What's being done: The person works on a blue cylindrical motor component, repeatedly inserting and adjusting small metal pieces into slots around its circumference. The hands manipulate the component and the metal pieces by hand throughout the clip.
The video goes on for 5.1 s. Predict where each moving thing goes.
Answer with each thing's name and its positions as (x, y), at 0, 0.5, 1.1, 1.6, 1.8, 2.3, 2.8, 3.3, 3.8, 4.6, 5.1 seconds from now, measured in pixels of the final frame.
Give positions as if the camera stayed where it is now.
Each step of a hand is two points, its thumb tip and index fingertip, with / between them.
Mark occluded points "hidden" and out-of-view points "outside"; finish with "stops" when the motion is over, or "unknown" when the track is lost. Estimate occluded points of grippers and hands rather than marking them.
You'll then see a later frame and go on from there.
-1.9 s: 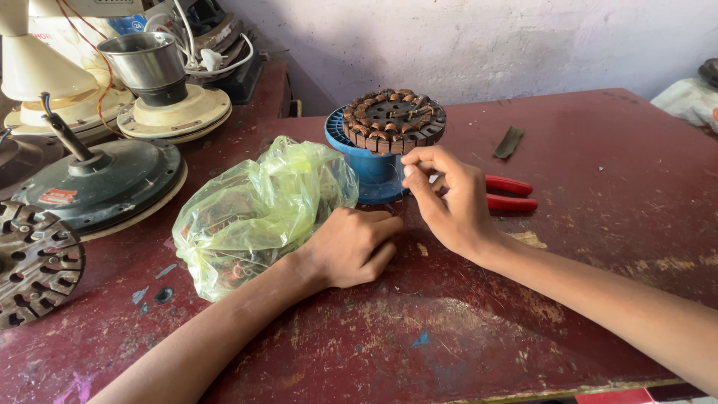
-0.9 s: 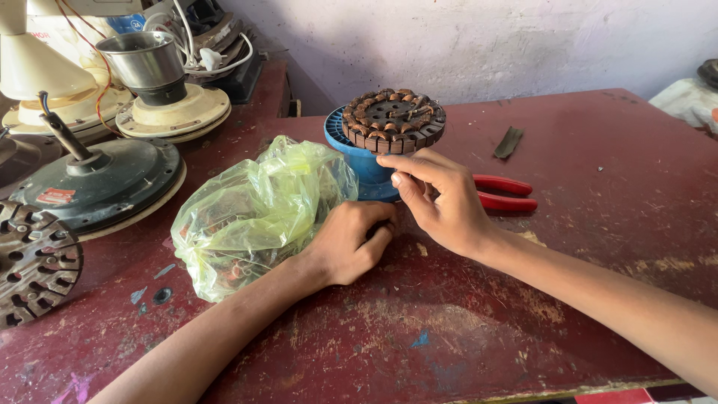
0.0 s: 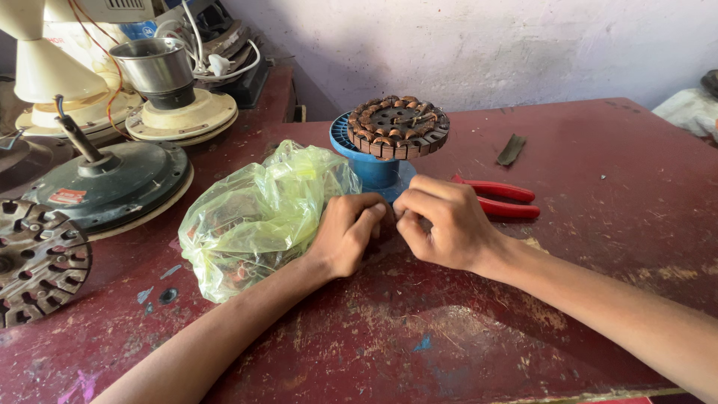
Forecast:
thin copper wire: (392, 208) (396, 195) (441, 161) (373, 194) (385, 157) (468, 169) (417, 198) (375, 201) (343, 269) (363, 220) (374, 193)
left hand: (376, 207)/(377, 224) (364, 175)/(382, 203) (393, 212)/(397, 174) (363, 165)/(372, 160) (339, 146)/(344, 137) (428, 238)/(422, 244) (412, 219)/(384, 243) (363, 211)/(362, 174) (356, 201)/(360, 202) (356, 194)/(345, 197) (365, 190)/(389, 188)
right hand: (405, 213)/(408, 215) (426, 187)/(422, 206) (496, 127)/(508, 124) (387, 222)/(390, 216) (427, 163)/(433, 166) (532, 101)/(550, 105) (449, 165)/(453, 162) (373, 250)/(387, 182) (356, 341)/(355, 319) (365, 248)/(361, 205) (383, 197)/(374, 187)

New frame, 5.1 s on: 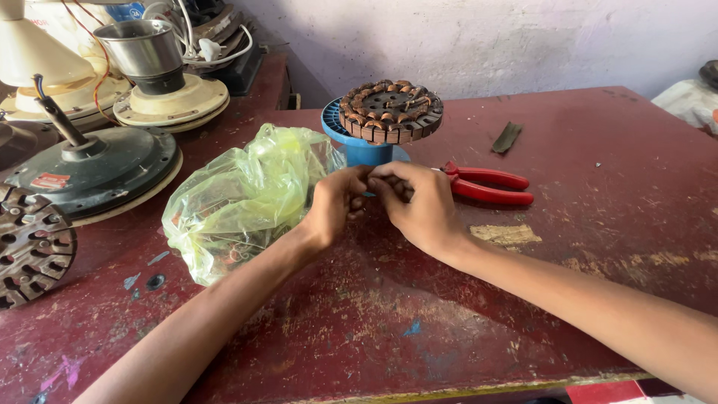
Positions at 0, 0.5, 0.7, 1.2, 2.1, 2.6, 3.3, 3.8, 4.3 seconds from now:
thin copper wire: (368, 182) (370, 178) (380, 163) (376, 164) (367, 193) (358, 198) (356, 182) (355, 208) (368, 198)
left hand: (359, 179)/(383, 177) (355, 154)/(356, 186) (364, 178)/(354, 187) (346, 169)/(331, 193) (375, 170)/(375, 198) (349, 155)/(370, 188) (357, 172)/(344, 186) (341, 153)/(357, 198) (363, 186)/(366, 204)
right hand: (377, 186)/(368, 176) (371, 213)/(389, 166) (376, 217)/(406, 161) (475, 134)/(477, 135) (381, 213)/(370, 205) (363, 228)/(356, 209) (354, 244)/(362, 202) (369, 221)/(366, 216) (366, 213)/(361, 186)

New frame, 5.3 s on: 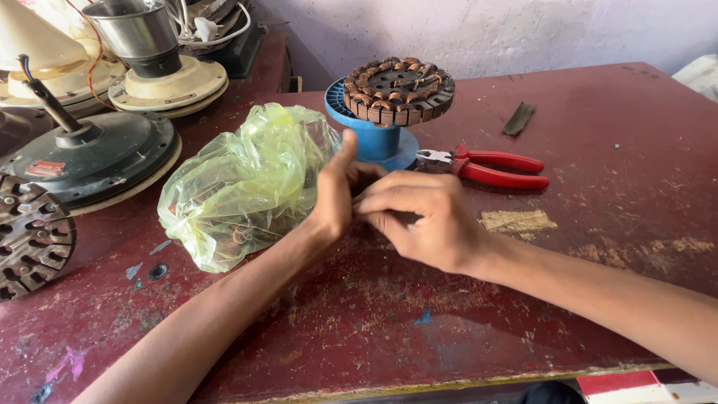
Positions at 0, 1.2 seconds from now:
thin copper wire: (357, 200) (369, 165)
left hand: (348, 133)/(386, 190) (362, 143)/(361, 169)
right hand: (369, 212)/(364, 208) (371, 189)/(378, 191)

